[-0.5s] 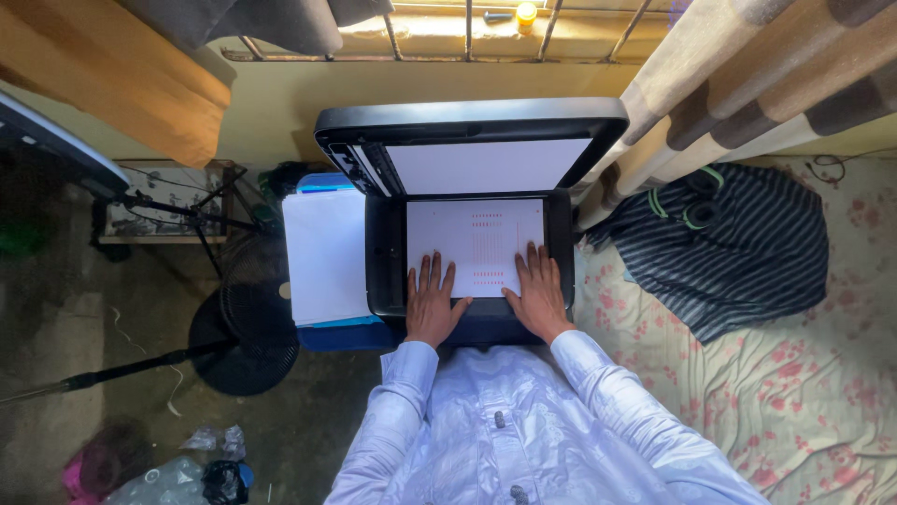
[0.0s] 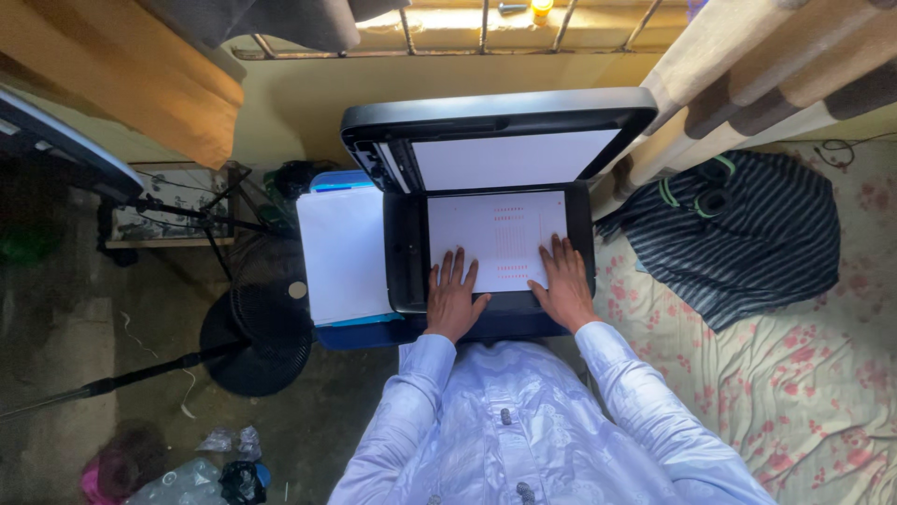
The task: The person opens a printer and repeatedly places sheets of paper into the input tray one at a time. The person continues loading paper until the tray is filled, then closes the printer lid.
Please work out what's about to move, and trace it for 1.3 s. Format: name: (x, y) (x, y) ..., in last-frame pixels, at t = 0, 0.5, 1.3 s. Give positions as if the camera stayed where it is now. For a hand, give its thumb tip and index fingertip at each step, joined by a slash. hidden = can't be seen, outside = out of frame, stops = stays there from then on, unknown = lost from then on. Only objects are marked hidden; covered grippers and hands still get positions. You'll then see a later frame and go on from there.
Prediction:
paper sheet with red print: (498, 243) (491, 243) (479, 238)
left hand: (488, 296)/(473, 259) (463, 298)/(458, 268) (322, 303)/(313, 306)
right hand: (531, 282)/(543, 245) (532, 282)/(542, 246) (334, 308)/(330, 285)

